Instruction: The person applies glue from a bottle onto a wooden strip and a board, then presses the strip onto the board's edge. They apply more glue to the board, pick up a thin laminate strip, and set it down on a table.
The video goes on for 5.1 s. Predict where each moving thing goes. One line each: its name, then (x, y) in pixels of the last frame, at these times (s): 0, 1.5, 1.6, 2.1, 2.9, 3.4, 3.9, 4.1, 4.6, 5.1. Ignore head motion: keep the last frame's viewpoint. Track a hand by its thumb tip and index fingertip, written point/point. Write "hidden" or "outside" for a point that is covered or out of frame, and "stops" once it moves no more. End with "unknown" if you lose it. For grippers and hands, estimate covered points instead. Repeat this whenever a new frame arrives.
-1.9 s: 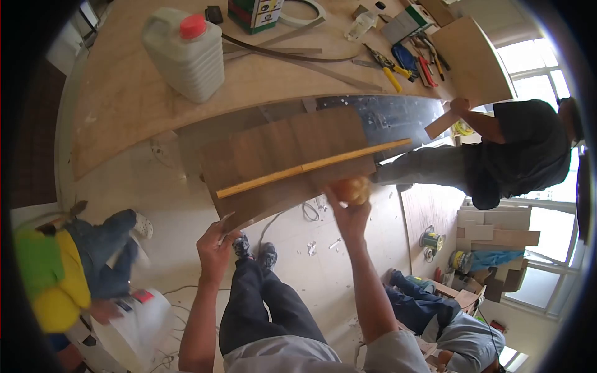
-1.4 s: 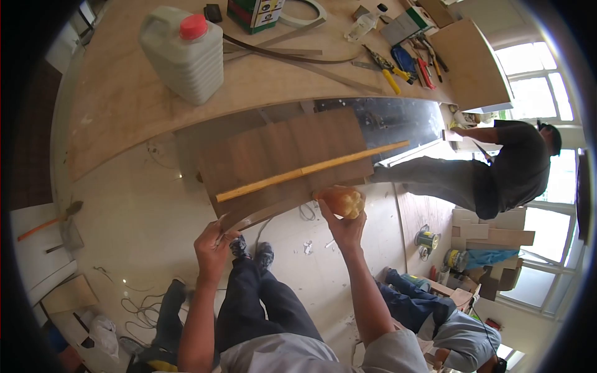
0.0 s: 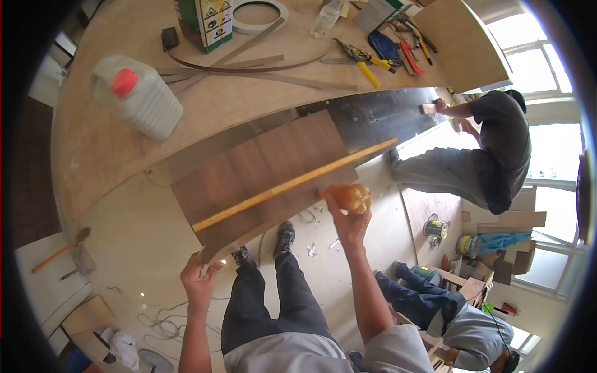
orange glue bottle: (348, 197) (366, 188) (364, 189) (358, 192) (348, 194) (349, 191) (340, 195) (339, 190) (335, 192) (337, 199)
thin brown laminate strip: (238, 233) (241, 219) (245, 220) (253, 234) (251, 260) (245, 263) (240, 245) (238, 245) (236, 247) (230, 247)
left hand: (222, 263)/(211, 247) (230, 260)/(214, 241) (231, 260)/(214, 239) (229, 267)/(215, 244) (222, 279)/(210, 256) (212, 279)/(205, 255) (213, 271)/(200, 247) (212, 273)/(200, 248) (212, 274)/(198, 250) (208, 271)/(193, 249)
right hand: (328, 196)/(348, 186) (358, 182)/(361, 179) (355, 184)/(359, 180) (349, 185)/(352, 183) (333, 189)/(346, 186) (332, 186)/(351, 182) (319, 192)/(339, 182) (318, 189)/(336, 180) (314, 190)/(333, 181) (319, 197)/(334, 189)

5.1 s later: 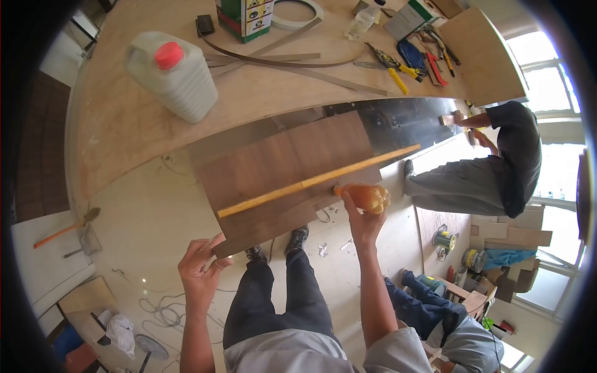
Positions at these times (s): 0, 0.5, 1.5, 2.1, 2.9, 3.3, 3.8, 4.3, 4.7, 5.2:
orange glue bottle: (365, 197) (366, 191) (392, 212) (372, 213) (350, 206) (346, 210) (351, 207) (346, 208) (323, 225) (343, 205)
thin brown laminate strip: (259, 235) (261, 240) (236, 238) (255, 238) (262, 246) (259, 240) (258, 237) (259, 232) stops
left hand: (233, 258)/(220, 234) (233, 261)/(224, 237) (219, 268)/(204, 246) (227, 264)/(214, 241) (234, 263)/(224, 242) (232, 264)/(221, 239) (231, 260)/(220, 237) (233, 258)/(223, 233) stops
right hand: (348, 194)/(363, 187) (346, 188)/(368, 178) (410, 213)/(404, 208) (389, 210)/(383, 205) (331, 204)/(346, 196) (325, 209)/(343, 197) (328, 206)/(344, 199) (324, 206)/(349, 193) (302, 222)/(323, 205) (323, 204)/(349, 192)

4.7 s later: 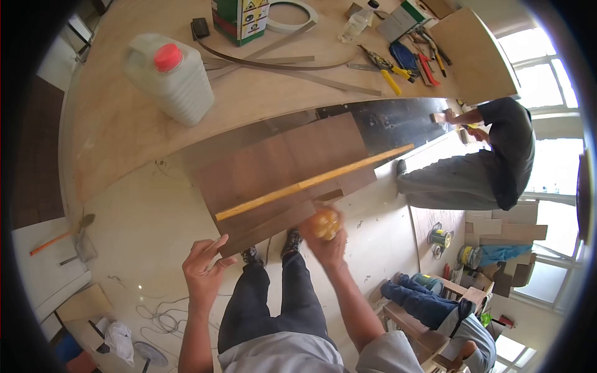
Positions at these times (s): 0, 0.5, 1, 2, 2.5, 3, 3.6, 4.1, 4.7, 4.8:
orange glue bottle: (323, 224) (341, 203) (354, 200) (320, 227) (295, 239) (287, 247) (292, 248) (390, 230) (376, 250) (369, 252)
thin brown laminate strip: (261, 231) (263, 234) (257, 234) (257, 232) (251, 233) (249, 235) (251, 234) (228, 252) outside outside
left hand: (235, 260)/(225, 236) (237, 261)/(227, 237) (236, 260)/(225, 236) (237, 261)/(227, 238) (235, 260)/(225, 238) (236, 262)/(225, 241) (237, 262)/(226, 242) (219, 282)/(209, 268) outside outside
right hand: (301, 222)/(322, 204) (321, 203)/(347, 190) (332, 198)/(353, 188) (294, 227)/(316, 213) (273, 238)/(286, 227) (269, 244)/(289, 227) (266, 250)/(284, 237) (408, 232)/(399, 225) (394, 246)/(378, 242) (389, 244)/(373, 241)

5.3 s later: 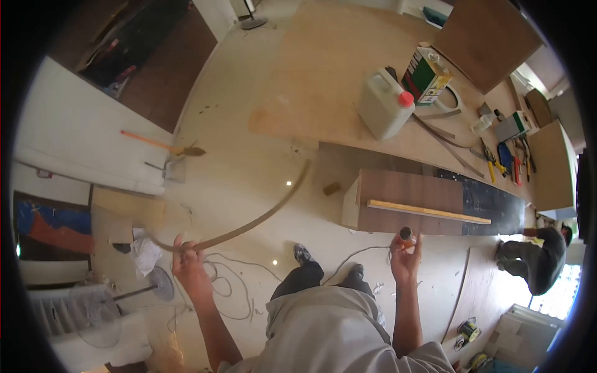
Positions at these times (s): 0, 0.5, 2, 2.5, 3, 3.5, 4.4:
orange glue bottle: (405, 242) (345, 140) (342, 112) stops
thin brown laminate strip: (215, 242) (174, 195) (199, 177) (267, 249) (377, 350) outside (202, 89)
left hand: (189, 248)/(180, 235) (150, 219)/(145, 213) (209, 182)/(207, 174) (255, 238)/(260, 226) (357, 325)/(366, 313) (355, 331)/(362, 307) (211, 92)/(220, 88)
right hand: (422, 235)/(409, 233) (356, 136)/(342, 133) (299, 314)/(299, 319) (319, 325)/(325, 330) (319, 366)/(319, 366) (350, 348)/(350, 346) (311, 313)/(315, 316)

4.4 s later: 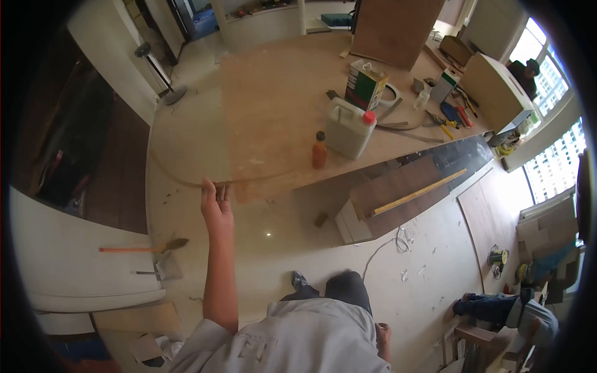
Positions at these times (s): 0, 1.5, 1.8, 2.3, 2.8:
thin brown laminate strip: (219, 184) (299, 112) (310, 115) stops
brown board with yellow wooden edge: (420, 193) (420, 193) (420, 193) (420, 193) (419, 206)
left hand: (207, 182)/(210, 174) (280, 129)/(279, 135) (273, 123)/(274, 130) (249, 171)/(245, 175) (255, 291)/(246, 291)
right hand: (374, 324)/(378, 324) (326, 306)/(330, 312) (338, 298)/(340, 303) (419, 203)/(424, 219) (418, 194)/(428, 201)

